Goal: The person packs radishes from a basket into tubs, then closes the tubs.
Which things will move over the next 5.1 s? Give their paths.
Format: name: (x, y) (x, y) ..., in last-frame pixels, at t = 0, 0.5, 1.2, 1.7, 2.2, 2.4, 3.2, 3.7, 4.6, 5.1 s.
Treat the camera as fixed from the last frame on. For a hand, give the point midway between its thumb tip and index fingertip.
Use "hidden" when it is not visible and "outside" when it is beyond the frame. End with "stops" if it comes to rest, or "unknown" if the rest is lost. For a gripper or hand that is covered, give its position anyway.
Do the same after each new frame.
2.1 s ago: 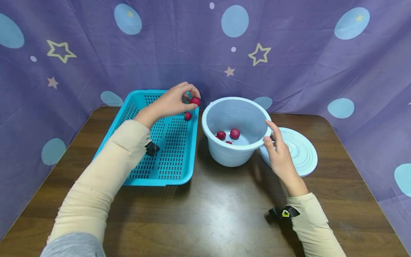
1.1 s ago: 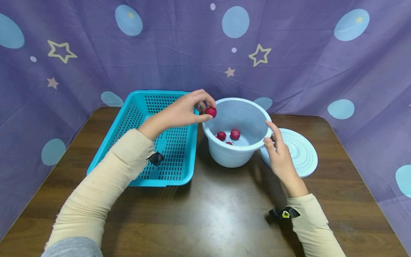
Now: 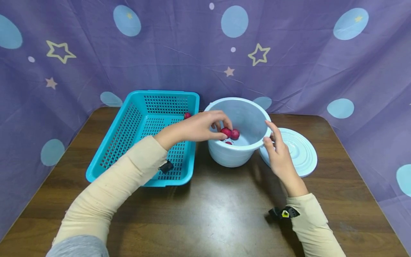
left hand: (224, 135) (224, 134) (207, 113) (192, 105) (188, 106) (186, 108) (183, 115) (185, 116) (182, 115) (183, 109)

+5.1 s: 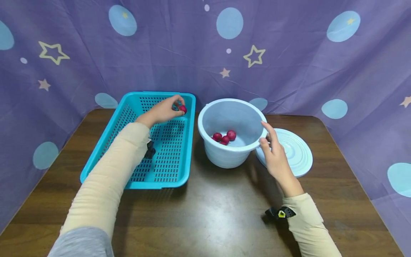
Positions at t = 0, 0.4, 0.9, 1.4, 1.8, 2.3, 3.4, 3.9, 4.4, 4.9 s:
red radish: (183, 109) (185, 107) (195, 107) (205, 116) (222, 132) stops
left hand: (179, 110) (182, 108) (192, 107) (202, 117) (202, 116) (208, 118) (259, 175) (263, 163) (265, 157) (262, 155)
right hand: (257, 129) (257, 129) (257, 129) (257, 129) (257, 129) (262, 126) (294, 145) (303, 153) (304, 158) (303, 159)

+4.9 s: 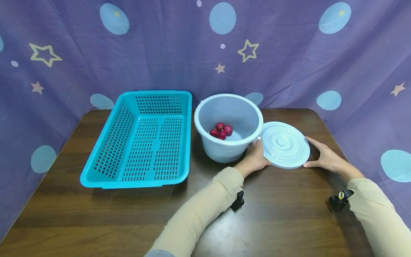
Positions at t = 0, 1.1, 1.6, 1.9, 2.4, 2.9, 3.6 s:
light blue round tub lid: (283, 144) (298, 139) (319, 130) (323, 127) (318, 123) (291, 117) (240, 115)
left hand: (260, 149) (276, 144) (290, 138) (292, 136) (285, 132) (259, 125) (213, 119)
right hand: (299, 151) (320, 148) (347, 140) (354, 136) (355, 132) (327, 124) (269, 122)

